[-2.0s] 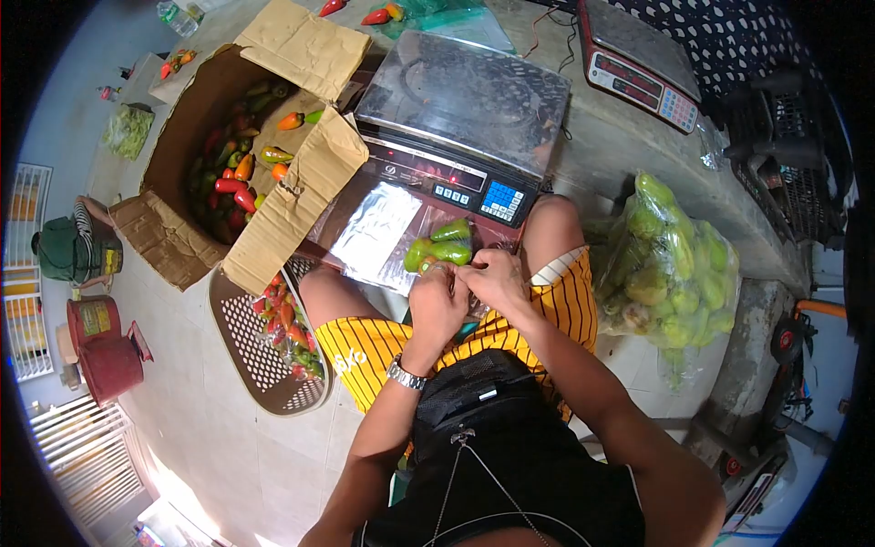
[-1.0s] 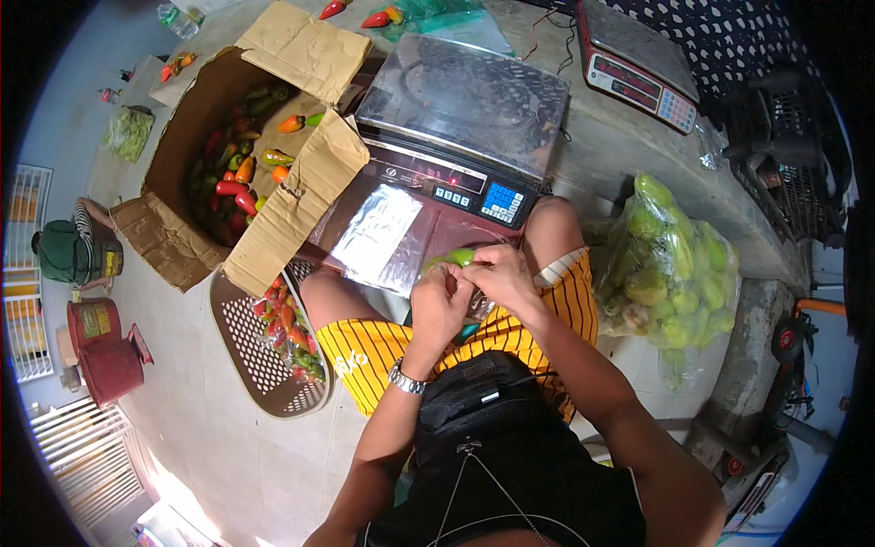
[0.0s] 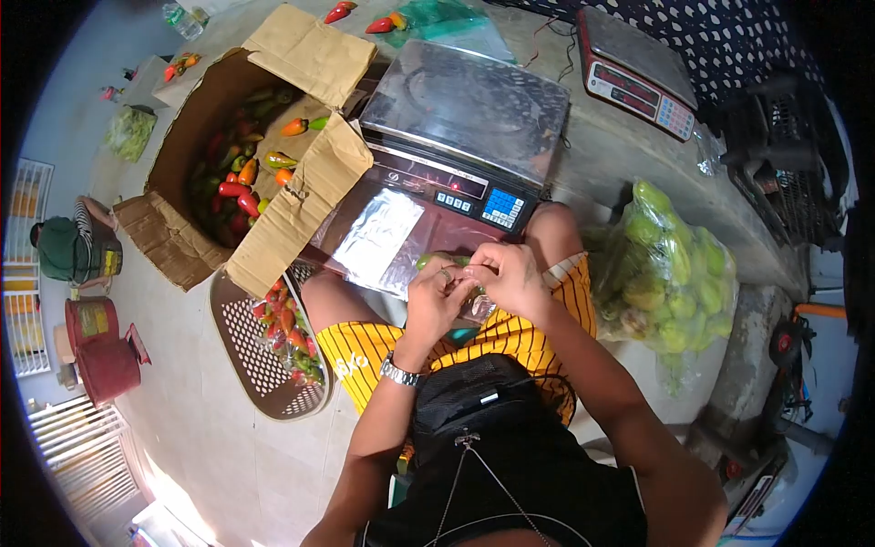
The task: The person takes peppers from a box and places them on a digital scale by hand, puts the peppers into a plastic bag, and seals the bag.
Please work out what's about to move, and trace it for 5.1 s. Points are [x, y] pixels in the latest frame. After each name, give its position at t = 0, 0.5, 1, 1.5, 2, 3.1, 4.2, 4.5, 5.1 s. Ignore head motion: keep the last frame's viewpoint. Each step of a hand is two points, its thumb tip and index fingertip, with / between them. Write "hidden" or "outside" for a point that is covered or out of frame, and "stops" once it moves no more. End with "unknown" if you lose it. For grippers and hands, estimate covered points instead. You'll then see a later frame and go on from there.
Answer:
clear plastic bag of peppers: [458, 267] [465, 330] [339, 242] [239, 199] [239, 385] [278, 322] stops
empty clear plastic bag: hidden hidden [451, 270] [451, 270] [451, 270] [447, 294] [454, 291] [458, 290] [452, 285]
left hand: [469, 282]/[465, 274] [469, 314]/[476, 302] [274, 231]/[300, 228] [196, 200]/[206, 199] [184, 355]/[198, 370] [433, 254]/[400, 233] [425, 265]/[408, 245] [435, 261]/[436, 262] [427, 252]/[421, 264]
right hand: [471, 269]/[478, 262] [467, 309]/[460, 299] [461, 249]/[467, 253] [468, 265]/[474, 267] [460, 265]/[467, 266] [465, 275]/[466, 270] [442, 250]/[440, 241] [449, 242]/[446, 230] [447, 229]/[458, 230]

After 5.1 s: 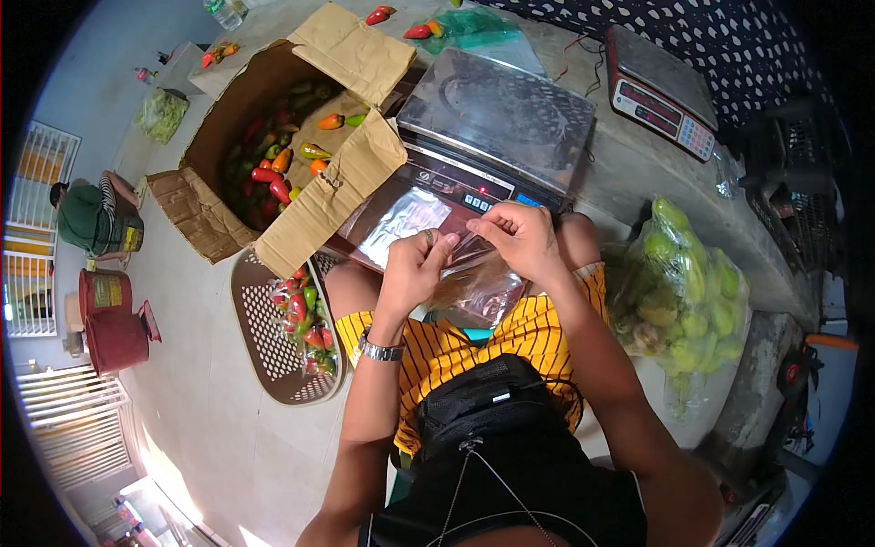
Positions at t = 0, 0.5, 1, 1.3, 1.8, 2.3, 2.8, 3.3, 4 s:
left hand: [453, 246]/[446, 258] [456, 242]/[454, 254] [452, 243]/[455, 242] [456, 249]/[458, 251] [459, 249]/[443, 253] [462, 264]/[459, 267] [448, 266]/[444, 272] [483, 279]/[446, 249] [448, 260]/[439, 252]
right hand: [474, 224]/[484, 227] [480, 218]/[490, 218] [475, 221]/[485, 219] [474, 221]/[483, 218] [477, 218]/[497, 209] [470, 255]/[468, 254] [469, 257]/[475, 262] [480, 250]/[493, 254] [483, 260]/[502, 268]

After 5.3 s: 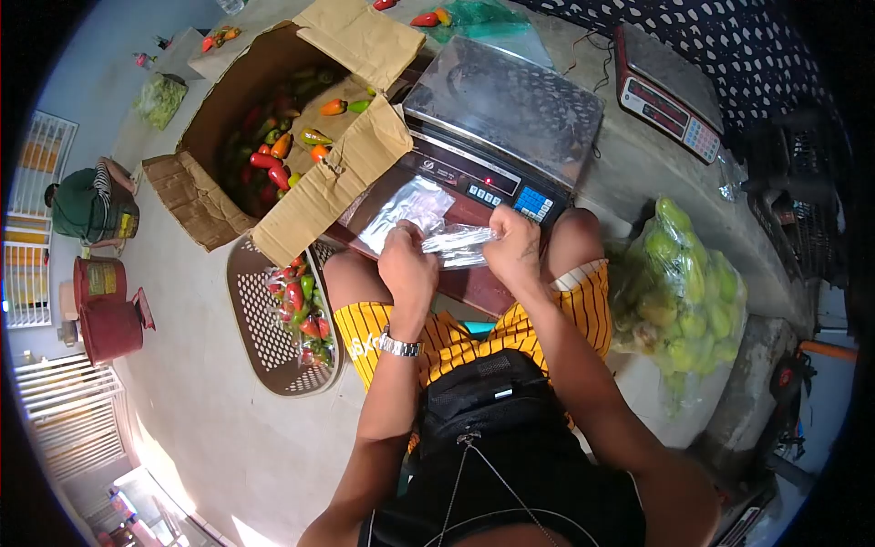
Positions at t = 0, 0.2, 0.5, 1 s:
left hand: [419, 250]/[415, 242] [423, 247]/[420, 227] [439, 266]/[456, 246] [440, 251]/[459, 209]
right hand: [497, 237]/[500, 233] [475, 232]/[487, 218] [500, 221]/[499, 211] [467, 238]/[465, 224]

